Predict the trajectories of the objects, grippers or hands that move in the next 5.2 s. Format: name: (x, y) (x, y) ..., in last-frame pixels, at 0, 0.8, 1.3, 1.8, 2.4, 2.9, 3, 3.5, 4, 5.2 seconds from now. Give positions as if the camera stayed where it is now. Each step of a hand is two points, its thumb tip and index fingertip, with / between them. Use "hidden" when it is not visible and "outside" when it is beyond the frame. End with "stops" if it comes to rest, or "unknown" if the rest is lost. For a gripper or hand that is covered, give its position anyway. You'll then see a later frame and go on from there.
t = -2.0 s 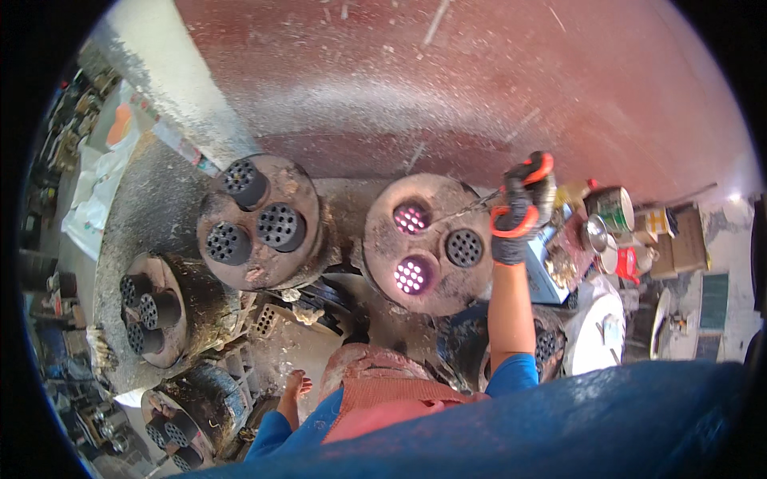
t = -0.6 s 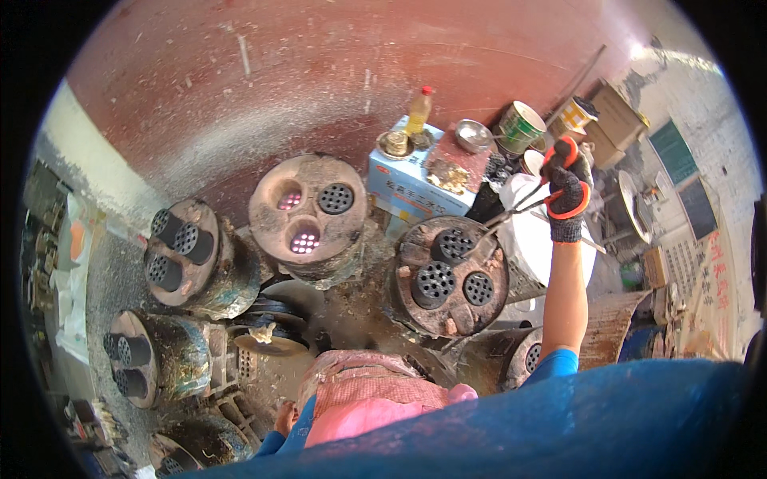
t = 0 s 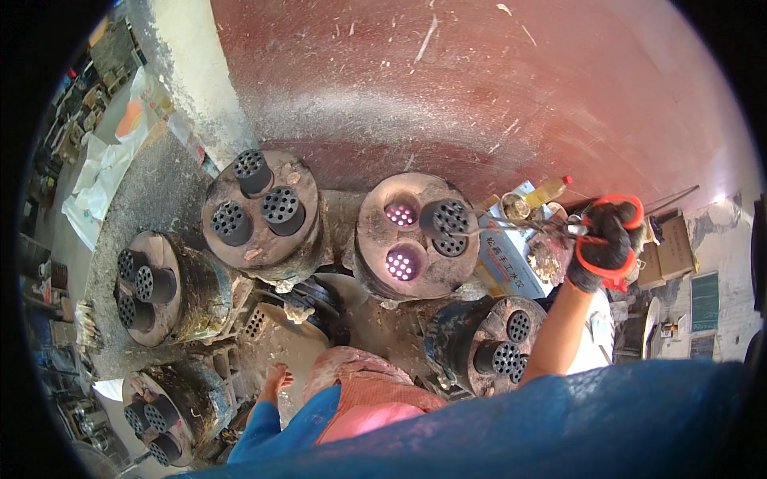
orange-handled metal tongs: (545, 228) (501, 178) (613, 404) (615, 394) (615, 380) (587, 374) (588, 376) (522, 279) (454, 241) (312, 446)
black honeycomb briquette: (445, 218) (403, 207) stops
black honeycomb briquette: (497, 358) (497, 358) (497, 358) (497, 358) (501, 359) (498, 355) (501, 352) (420, 257) (404, 260) (405, 261)
left hand: (284, 366)/(287, 366) (283, 378)/(284, 378) (309, 365)/(309, 366) (307, 393)/(307, 392) (307, 407)/(307, 406) (309, 408)/(309, 406) (308, 409)/(309, 407) (277, 378)/(279, 378) (274, 384)/(276, 383) (291, 435)/(304, 438)
right hand: (609, 219)/(620, 209) (553, 146)/(565, 130) (663, 425)/(676, 384) (664, 394)/(676, 362) (671, 379)/(676, 340) (628, 355)/(637, 333) (632, 361)/(643, 341) (588, 265)/(602, 254) (496, 205)/(509, 188) (376, 330)/(373, 324)

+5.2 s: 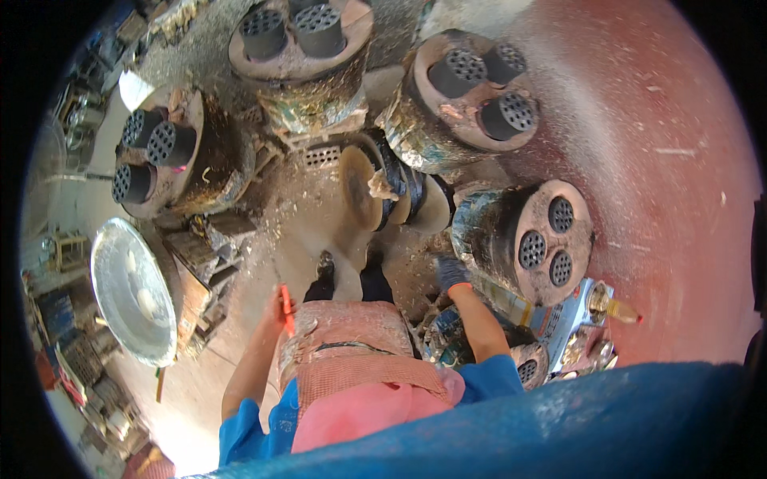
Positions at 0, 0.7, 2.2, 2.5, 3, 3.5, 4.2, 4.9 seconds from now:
orange-handled metal tongs: (288, 309) (273, 291) (649, 125) (644, 92) (651, 147) (663, 235) (591, 106) (671, 290)
black honeycomb briquette: (508, 116) (508, 116) (508, 116) (508, 114) (522, 130) (567, 220) stops
glowing honeycomb briquette: hidden hidden hidden hidden (516, 101) (516, 101) (501, 107) (568, 226)
left hand: (279, 282)/(286, 295) (266, 295)/(275, 308) (293, 190)/(303, 181) (287, 190)/(292, 183) (293, 195)/(293, 188) (321, 193)/(321, 183) (282, 194)/(280, 185) (332, 187)/(333, 181)
right hand: (439, 268)/(438, 261) (463, 265)/(466, 265) (730, 146)/(723, 132) unknown

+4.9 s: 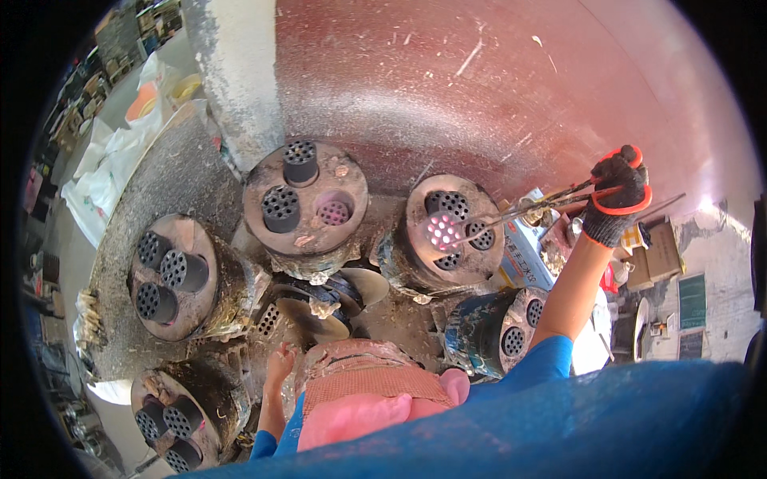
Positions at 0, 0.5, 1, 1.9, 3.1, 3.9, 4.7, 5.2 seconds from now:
orange-handled metal tongs: (545, 202) (555, 203) (376, 172) hidden outside (530, 328) (312, 112) (554, 155)
glowing honeycomb briquette: (441, 231) (462, 245) stops
pale spent honeycomb briquette: (334, 212) (334, 212) (334, 212) (321, 206) (472, 472) hidden hidden hidden
black honeycomb briquette: (280, 208) (280, 208) (280, 208) (280, 208) (280, 208) (280, 208) (285, 209) (458, 164)
left hand: (294, 352)/(290, 346) (305, 361)/(298, 353) (280, 385)/(275, 381) (276, 373)/(268, 363) (398, 409)/(401, 396) (311, 393)/(304, 379) (287, 388)/(279, 380) (275, 346)/(270, 339)
right hand: (619, 158)/(617, 152) (630, 160)/(625, 143) (410, 120)/(419, 108) (437, 96)/(447, 95) outside (539, 331)/(546, 314) (334, 34)/(335, 26) (623, 133)/(627, 128)

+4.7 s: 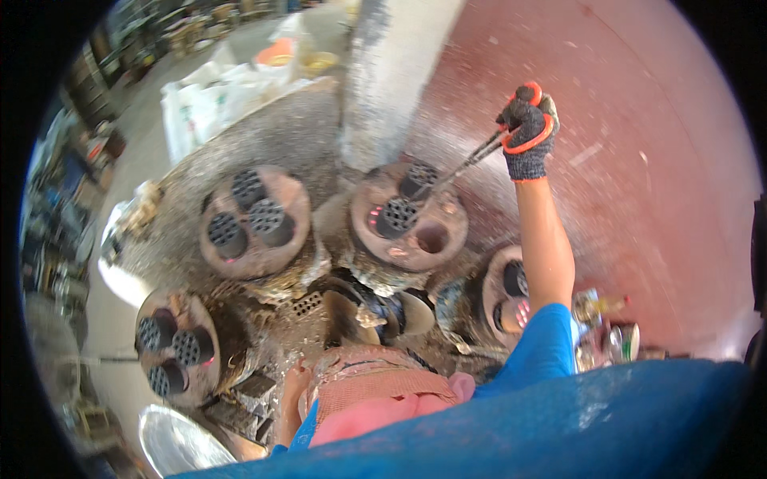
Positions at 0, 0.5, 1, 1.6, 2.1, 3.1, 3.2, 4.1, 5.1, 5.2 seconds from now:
orange-handled metal tongs: (479, 154) (630, 264) (623, 280) (448, 167) (436, 147) (450, 186) (440, 182) (524, 209) (481, 210) (483, 201)
black honeycomb briquette: (397, 217) (550, 244) (552, 300) stops
glowing honeycomb briquette: (375, 218) (375, 218) (375, 218) (375, 218) (375, 218) (375, 218) (375, 218) (444, 224) (425, 241) (427, 239)
small brick fragment: hidden hidden (377, 196) (377, 196) (374, 174) stops
left hand: (310, 369)/(304, 359) (320, 328)/(317, 319) (339, 353)/(331, 342) (297, 340)/(292, 331) (299, 344)/(294, 334) (308, 336)/(306, 325) (306, 336)/(304, 325) (327, 333)/(324, 325) (312, 362)/(306, 357) (313, 359)/(307, 353)
right hand: (522, 103)/(523, 96) (683, 262)/(687, 259) (662, 250)/(670, 243) (500, 139)/(505, 135) (489, 122)/(490, 120) (498, 153)/(513, 148) (484, 143)/(497, 138) (576, 193)/(583, 186) (512, 204)/(508, 198) (515, 192)/(509, 185)

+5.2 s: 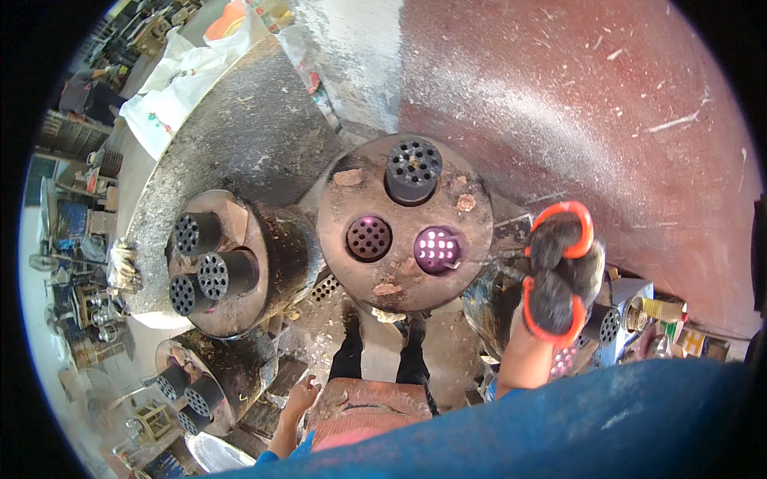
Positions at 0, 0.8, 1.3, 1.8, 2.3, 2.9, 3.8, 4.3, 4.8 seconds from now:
orange-handled metal tongs: (509, 263) (369, 252) (312, 263) outside outside outside (627, 457) (629, 459) (558, 382)
glowing honeycomb briquette: (562, 360) (562, 360) (562, 360) (562, 360) (562, 360) (562, 360) (562, 360) (555, 376) (399, 268)
pale spent honeycomb briquette: (369, 238) (369, 238) (359, 244) (434, 365) (426, 472) hidden hidden hidden hidden
left hand: (319, 387)/(314, 378) (314, 376)/(308, 366) (301, 383)/(296, 370) (311, 377)/(310, 362) (398, 419)/(406, 408) (404, 435)/(410, 423) (313, 374)/(313, 361) (336, 374)/(334, 359) (311, 383)/(311, 381)
right hand: (576, 252)/(565, 229) (437, 243)/(444, 138) (326, 202)/(334, 162) outside outside outside unknown

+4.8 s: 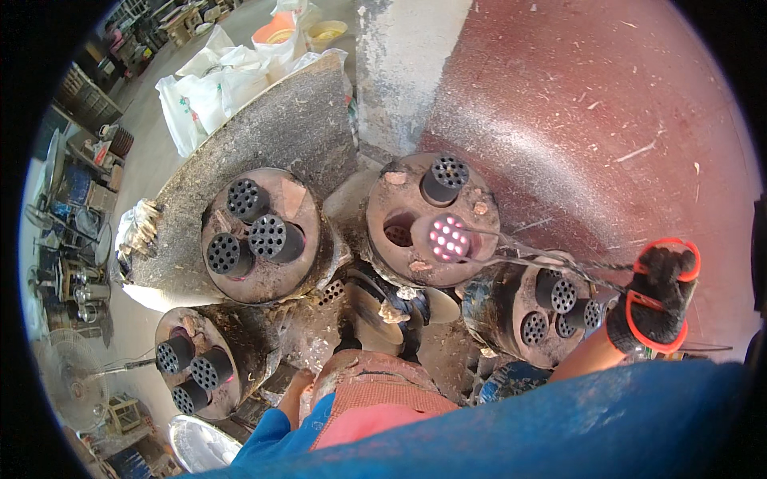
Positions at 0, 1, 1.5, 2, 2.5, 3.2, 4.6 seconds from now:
orange-handled metal tongs: (569, 266) (478, 202) (534, 127) (508, 113) (486, 177) (500, 188) (632, 311)
glowing honeycomb briquette: (443, 237) (391, 228) (389, 233) (389, 233) (389, 233) hidden hidden
black honeycomb briquette: (445, 178) (445, 178) (445, 178) (444, 179) (412, 208) (404, 226) (404, 226)
left hand: (315, 376)/(315, 375) (306, 377)/(306, 378) (309, 361)/(312, 366) (313, 391)/(314, 390) (304, 374)/(306, 374) (302, 376)/(304, 376) (315, 348)/(317, 350)
right hand: (665, 285)/(684, 260) (548, 171)/(559, 144) (622, 87)/(611, 59) (557, 46)/(555, 35) (554, 127)/(568, 112) (572, 142)/(583, 131) (681, 306)/(690, 299)

